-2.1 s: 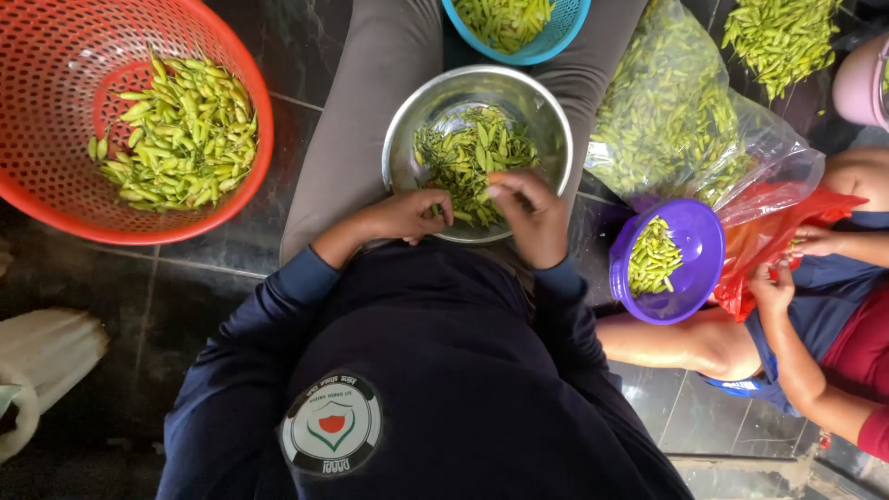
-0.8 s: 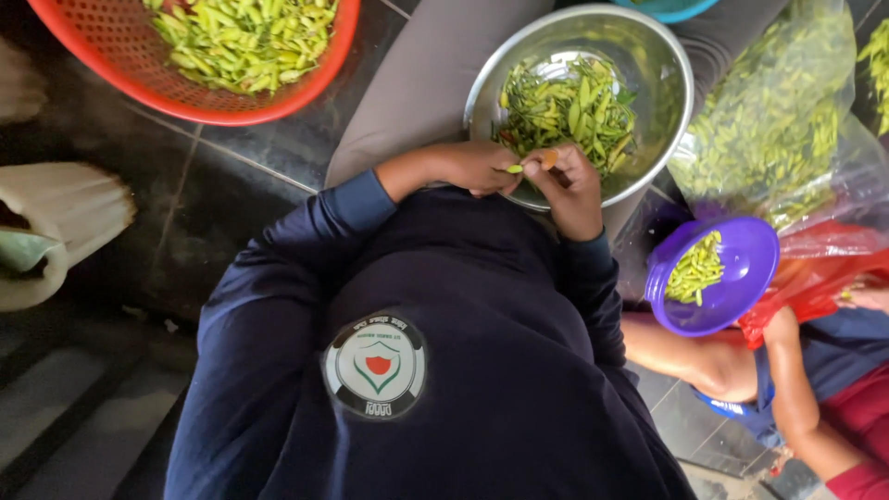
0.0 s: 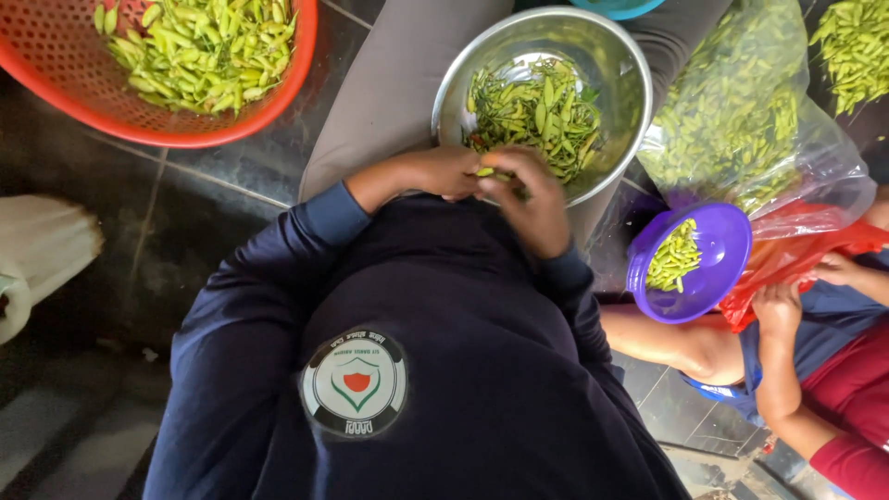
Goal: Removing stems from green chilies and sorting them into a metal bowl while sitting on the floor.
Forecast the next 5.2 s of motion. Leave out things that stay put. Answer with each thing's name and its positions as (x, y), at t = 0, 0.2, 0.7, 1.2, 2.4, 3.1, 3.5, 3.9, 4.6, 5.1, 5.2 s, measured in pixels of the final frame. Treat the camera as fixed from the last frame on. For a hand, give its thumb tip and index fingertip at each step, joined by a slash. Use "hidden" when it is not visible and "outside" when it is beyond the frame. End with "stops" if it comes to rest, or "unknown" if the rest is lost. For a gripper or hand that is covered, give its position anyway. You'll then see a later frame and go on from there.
green chili: hidden hidden hidden (474, 103) (484, 164) (482, 165) (479, 169) hidden hidden hidden hidden
green chili: hidden hidden hidden hidden hidden hidden hidden hidden (541, 127) (486, 168) (480, 171)
left hand: (480, 182)/(467, 202) (481, 179)/(477, 200) (479, 189)/(475, 196) (473, 184)/(479, 196) (481, 167)/(481, 189) (482, 163)/(482, 185) (475, 176)/(476, 186) (484, 177)/(483, 182) (483, 174)/(489, 177) (476, 177)/(491, 184) (474, 176)/(488, 183)
right hand: (476, 183)/(481, 163) (499, 168)/(500, 162) (470, 110)/(475, 90) (479, 112)/(473, 92) (489, 166)/(499, 157) (513, 152)/(504, 146) (482, 174)/(486, 165) (622, 71)/(628, 61) (549, 138)/(549, 128) (496, 171)/(502, 166) (495, 173)/(502, 168)

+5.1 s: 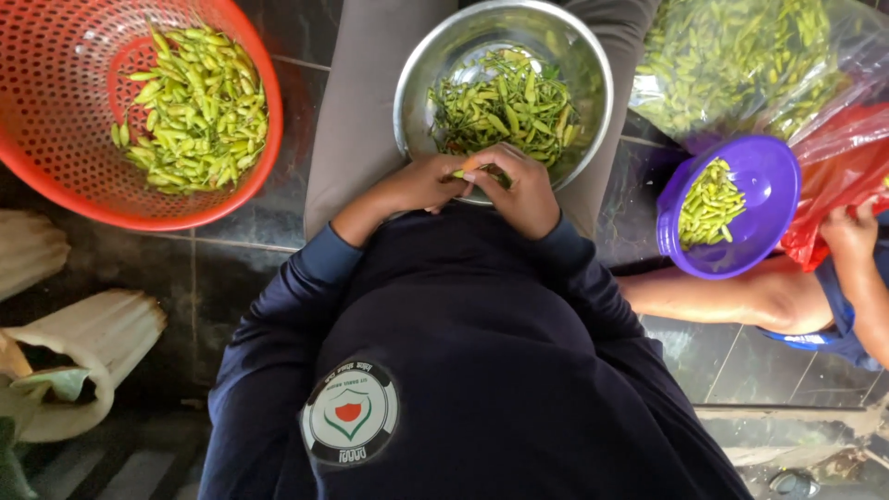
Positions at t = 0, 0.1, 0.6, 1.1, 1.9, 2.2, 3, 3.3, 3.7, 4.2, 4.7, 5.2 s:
green chili: hidden hidden hidden hidden hidden hidden hidden (506, 121) (466, 160) (456, 167) stops
left hand: (458, 184)/(475, 186) (456, 183)/(474, 186) (462, 183)/(455, 205) (466, 178)/(451, 205) (457, 173)/(469, 183) (458, 174)/(472, 180) (456, 177)/(456, 196) (455, 177)/(460, 195) (454, 174)/(461, 191) (454, 176)/(463, 190) (451, 183)/(458, 198) (456, 178)/(459, 197)
right hand: (465, 175)/(469, 169) (464, 178)/(470, 171) (469, 179)/(472, 173) (449, 186)/(451, 168) (493, 119)/(486, 100) (461, 177)/(464, 166) (480, 173)/(495, 167) (505, 134)/(515, 120) (476, 170)/(475, 160) (464, 165)/(462, 159) (467, 174)/(474, 165) (467, 162)/(475, 173)

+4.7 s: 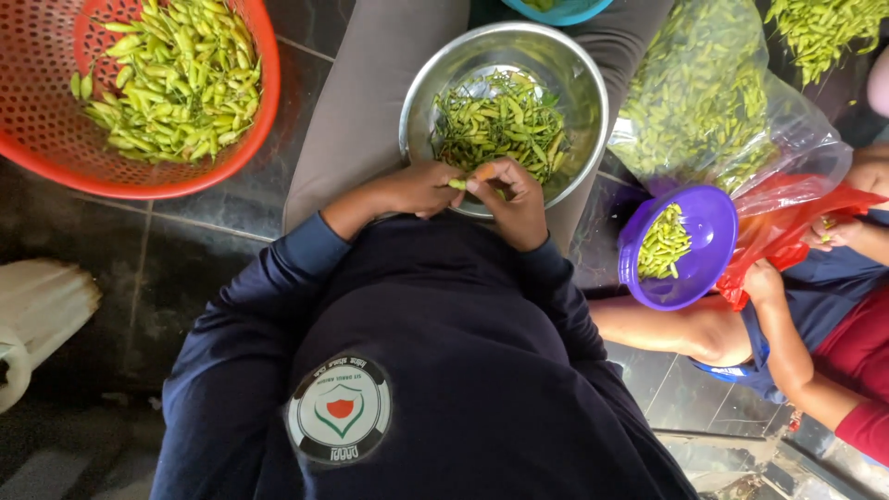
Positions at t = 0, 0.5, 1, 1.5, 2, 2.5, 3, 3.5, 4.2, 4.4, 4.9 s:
green chili: hidden hidden hidden hidden hidden hidden hidden hidden (515, 131) (518, 144) (481, 175)
right hand: (468, 186)/(475, 178) (472, 174)/(478, 186) (473, 185)/(473, 189) (481, 191)/(503, 191) (452, 201)/(452, 189) (588, 71)/(597, 58) (524, 138)/(526, 122) (463, 182)/(468, 179) (518, 137)/(514, 122) (515, 148)/(513, 135) (497, 180)/(501, 168)

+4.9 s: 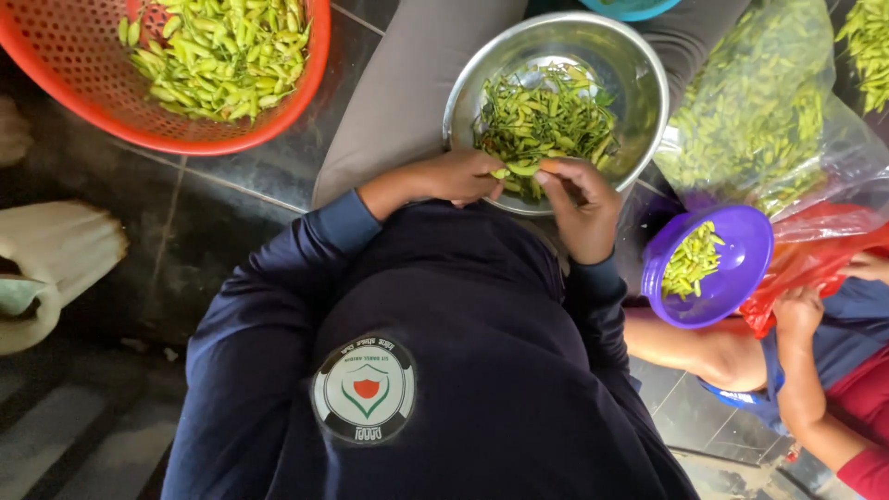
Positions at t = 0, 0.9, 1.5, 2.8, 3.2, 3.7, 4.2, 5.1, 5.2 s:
green chili: (522, 168) (503, 182) (509, 184) hidden hidden hidden hidden hidden hidden
green chili: hidden hidden hidden (495, 174) (492, 187) (495, 197) (498, 185) (508, 178) hidden
left hand: (487, 181)/(491, 200) (488, 181)/(483, 206) (492, 185)/(478, 211) (491, 180)/(495, 195) (486, 190)/(479, 211) (486, 197)/(471, 215) (487, 186)/(508, 196) (487, 185)/(486, 209) (488, 190)/(486, 206)
right hand: (538, 176)/(545, 164) (517, 186)/(534, 192) (483, 187)/(492, 171) (509, 176)/(502, 173) (507, 191)/(508, 189) (511, 196)/(513, 196) (511, 187)/(513, 179) (514, 183)/(513, 180) (615, 144)/(608, 133)

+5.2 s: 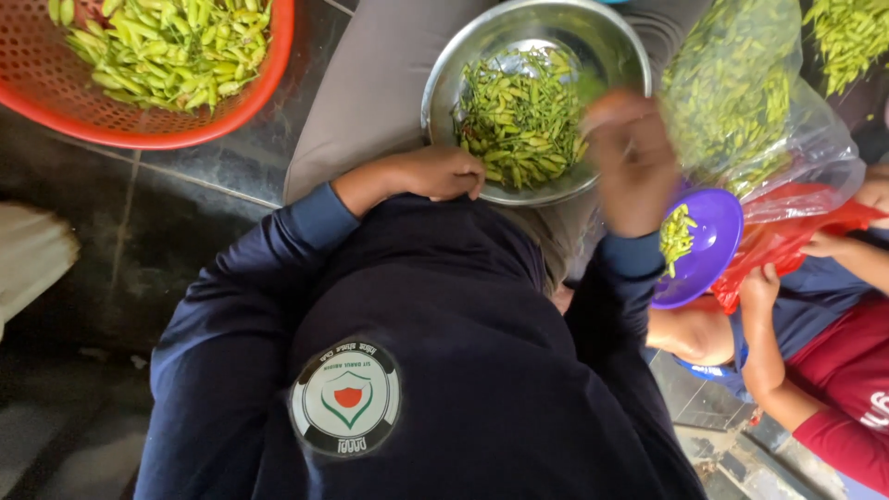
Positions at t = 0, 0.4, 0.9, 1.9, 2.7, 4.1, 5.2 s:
green chili: hidden hidden hidden hidden (533, 128) (480, 174) (479, 185)
left hand: (470, 183)/(469, 199) (469, 186)/(467, 202) (471, 178)/(484, 178) (469, 184)/(462, 203) (473, 186)/(467, 201) (468, 171)/(469, 191) (464, 179)/(471, 200)
right hand: (598, 134)/(591, 124) (526, 116)/(533, 93) (482, 182)/(474, 181) (500, 168)/(500, 158) (541, 142)/(545, 124) (487, 181)/(491, 180) (509, 126)/(497, 107)

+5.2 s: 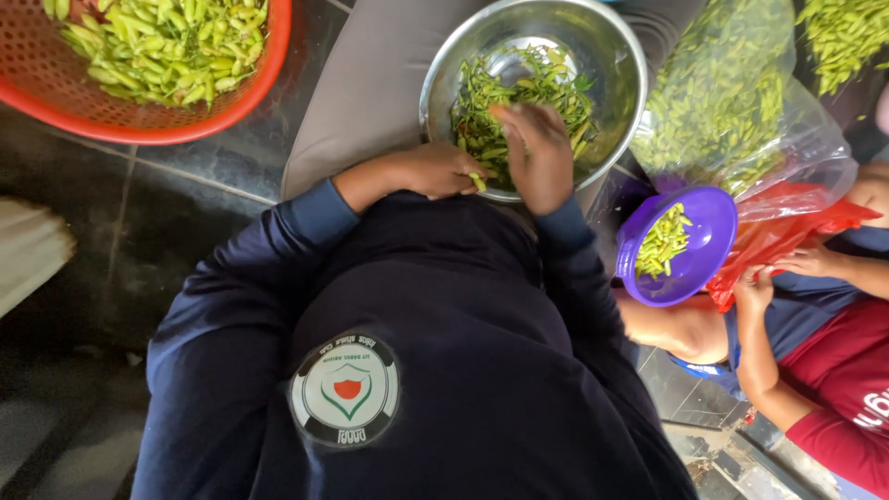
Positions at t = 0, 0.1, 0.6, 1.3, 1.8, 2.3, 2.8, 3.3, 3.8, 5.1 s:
green chili: hidden hidden (509, 125) (504, 165) (485, 166) (483, 175) (490, 178) hidden hidden hidden
right hand: (509, 122)/(496, 103) (497, 127)/(489, 96) (523, 133)/(524, 125) (510, 169)/(518, 158) (494, 170)/(496, 169) (496, 177)/(501, 182) (523, 156)/(524, 145) (473, 174)/(481, 160) outside (548, 129)/(552, 105)

